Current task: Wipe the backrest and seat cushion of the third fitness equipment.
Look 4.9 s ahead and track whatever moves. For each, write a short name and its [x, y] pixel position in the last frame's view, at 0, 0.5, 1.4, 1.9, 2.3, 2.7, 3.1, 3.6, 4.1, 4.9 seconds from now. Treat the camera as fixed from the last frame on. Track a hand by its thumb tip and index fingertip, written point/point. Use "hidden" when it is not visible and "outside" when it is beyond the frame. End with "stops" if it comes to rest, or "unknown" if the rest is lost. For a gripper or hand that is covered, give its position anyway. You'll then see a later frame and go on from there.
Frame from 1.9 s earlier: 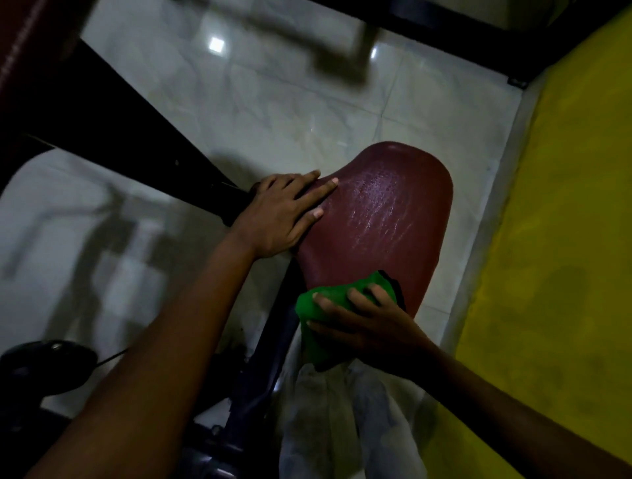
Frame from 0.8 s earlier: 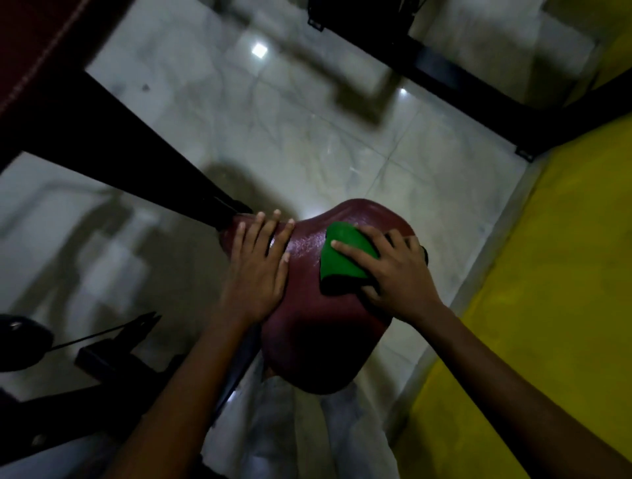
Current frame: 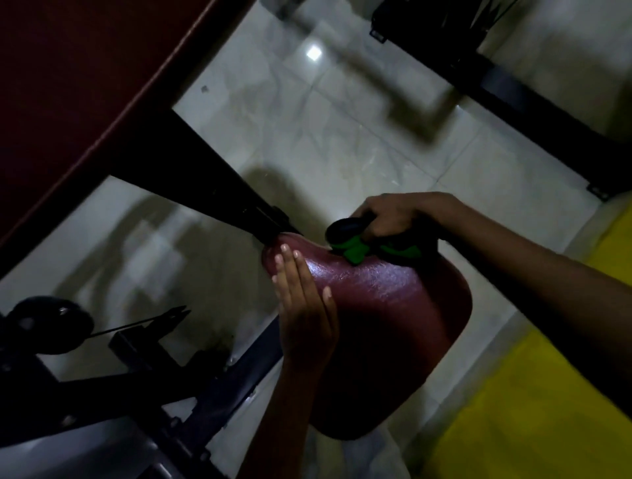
green and black cleaning cloth: [375, 244] [403, 241] [474, 281] [451, 266] [363, 241] [484, 291] [452, 357] [470, 302] [387, 422] [323, 449]
left hand: [320, 284]/[292, 256] [321, 285]/[294, 256] [396, 312]/[421, 286] [402, 314]/[426, 286] [402, 315]/[401, 298] [401, 317]/[427, 290] [417, 321]/[444, 296] [420, 320]/[443, 291] [421, 328]/[448, 301] [403, 363]/[444, 338]
right hand: [352, 245]/[336, 238] [384, 244]/[367, 234] [473, 268]/[469, 256] [441, 248]/[446, 225] [370, 231]/[369, 228] [482, 281]/[479, 277] [455, 350]/[468, 342] [480, 298]/[488, 288] [390, 413]/[403, 404] [343, 449]/[337, 431]

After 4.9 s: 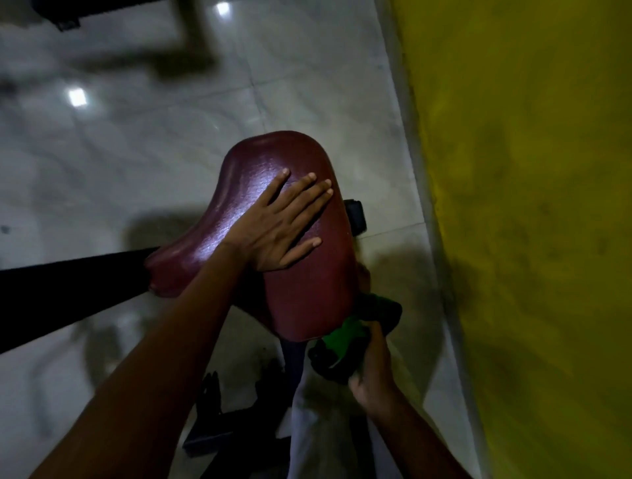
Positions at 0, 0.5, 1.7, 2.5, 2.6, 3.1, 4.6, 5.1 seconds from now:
green and black cleaning cloth: [351, 338] [335, 205] [177, 295] [334, 345] [294, 351] [285, 343] [173, 303] [129, 230]
left hand: [320, 232]/[324, 185] [304, 239]/[277, 205] [291, 231]/[254, 253] [290, 242]/[277, 284] [292, 242]/[276, 285] [281, 274]/[296, 314] [250, 262]/[244, 299] [231, 265]/[226, 300]
right hand: [361, 323]/[348, 318] [321, 209]/[322, 167] [203, 258]/[178, 308] [336, 358]/[334, 356] [302, 365]/[295, 356] [291, 357]/[298, 354] [174, 310]/[175, 312] [98, 271]/[107, 266]

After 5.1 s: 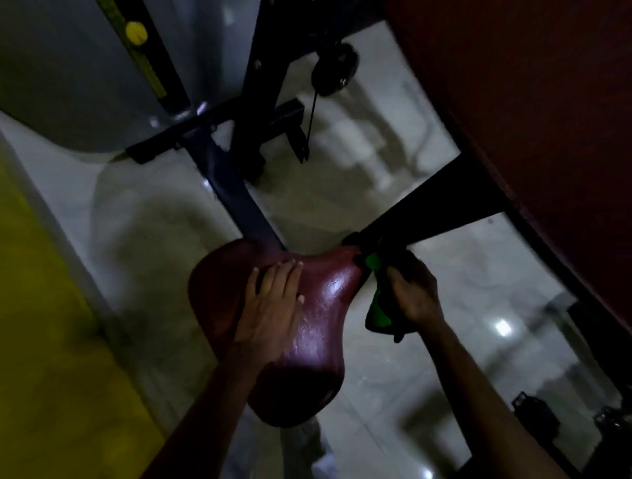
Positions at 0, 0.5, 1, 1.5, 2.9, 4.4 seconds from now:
green and black cleaning cloth: [383, 294] [408, 345] hidden hidden outside [546, 28]
left hand: [302, 296]/[298, 265] [334, 261]/[348, 201] unknown
right hand: [388, 262]/[388, 261] [416, 293]/[414, 294] unknown

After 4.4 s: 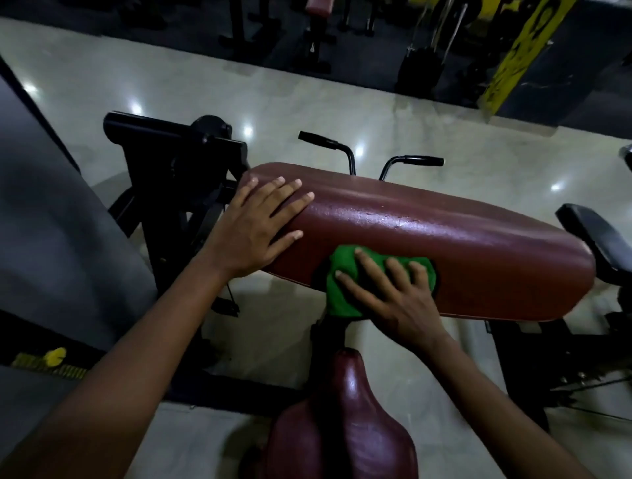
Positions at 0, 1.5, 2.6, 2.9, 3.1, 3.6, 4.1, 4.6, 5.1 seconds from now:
green and black cleaning cloth: [370, 279] [274, 238] [589, 270] [587, 324] [606, 293] [472, 335] [481, 332] [450, 327] [375, 319]
left hand: [298, 229]/[305, 190] [267, 174]/[291, 168] [498, 260]/[502, 234] [515, 262]/[526, 233] [515, 263]/[528, 234] [466, 257]/[498, 233] [463, 255]/[496, 234] [464, 255]/[495, 234] [409, 254]/[445, 240]
right hand: [367, 280]/[343, 258] [269, 243]/[246, 223] [605, 268]/[618, 251] [586, 313]/[593, 312] [611, 287]/[614, 280] [487, 328]/[495, 323] [491, 324]/[493, 321] [452, 319]/[452, 319] [387, 314]/[386, 309]

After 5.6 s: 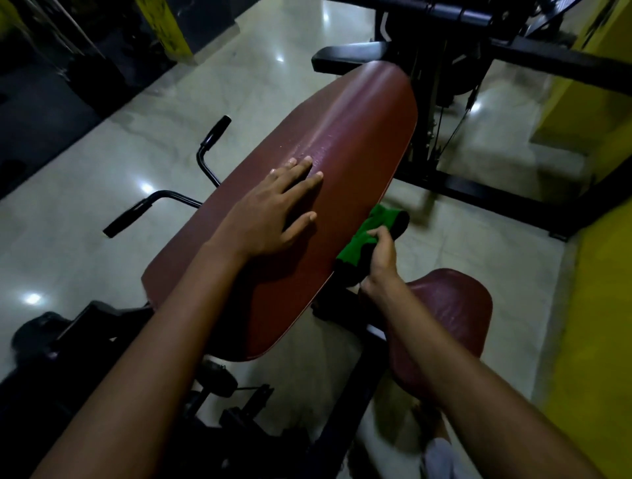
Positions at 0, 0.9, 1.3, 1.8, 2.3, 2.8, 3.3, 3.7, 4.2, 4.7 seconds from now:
green and black cleaning cloth: [368, 242] [312, 321] [380, 191] [284, 176] [236, 205] [165, 313] [190, 336] [257, 371] [188, 250] [349, 20]
left hand: [316, 213]/[319, 171] [278, 245]/[291, 204] [273, 244]/[281, 204] [282, 271]/[257, 241] [276, 273]/[252, 247] [299, 257]/[256, 285] [301, 253]/[261, 295] [306, 252]/[259, 289] [300, 241]/[248, 268] [342, 125]/[296, 128]
right hand: [358, 242]/[352, 242] [316, 304]/[307, 304] [373, 183]/[393, 172] [305, 195]/[250, 157] [262, 207]/[219, 199] [157, 326]/[125, 354] [188, 370]/[202, 370] [260, 394]/[245, 398] [174, 243]/[139, 259] [335, 11]/[324, 22]

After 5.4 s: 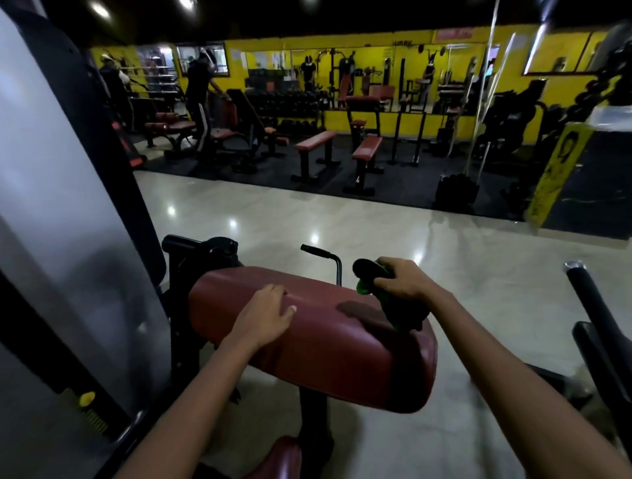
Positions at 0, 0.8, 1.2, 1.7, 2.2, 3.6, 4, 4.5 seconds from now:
green and black cleaning cloth: [387, 292] [377, 301] [372, 306] [380, 308] [388, 302] [353, 283] [352, 282] [352, 296]
left hand: [297, 301]/[289, 287] [332, 303]/[315, 305] [332, 298]/[310, 299] [332, 297]/[311, 301] [334, 303]/[313, 301] [337, 307]/[314, 302] [341, 302]/[314, 302] [336, 307]/[314, 301]
right hand: [377, 282]/[375, 277] [386, 304]/[361, 287] [383, 315]/[360, 295] [392, 319]/[368, 300] [397, 308]/[374, 291] [364, 292]/[342, 282] [358, 289]/[346, 280] [362, 305]/[338, 292]

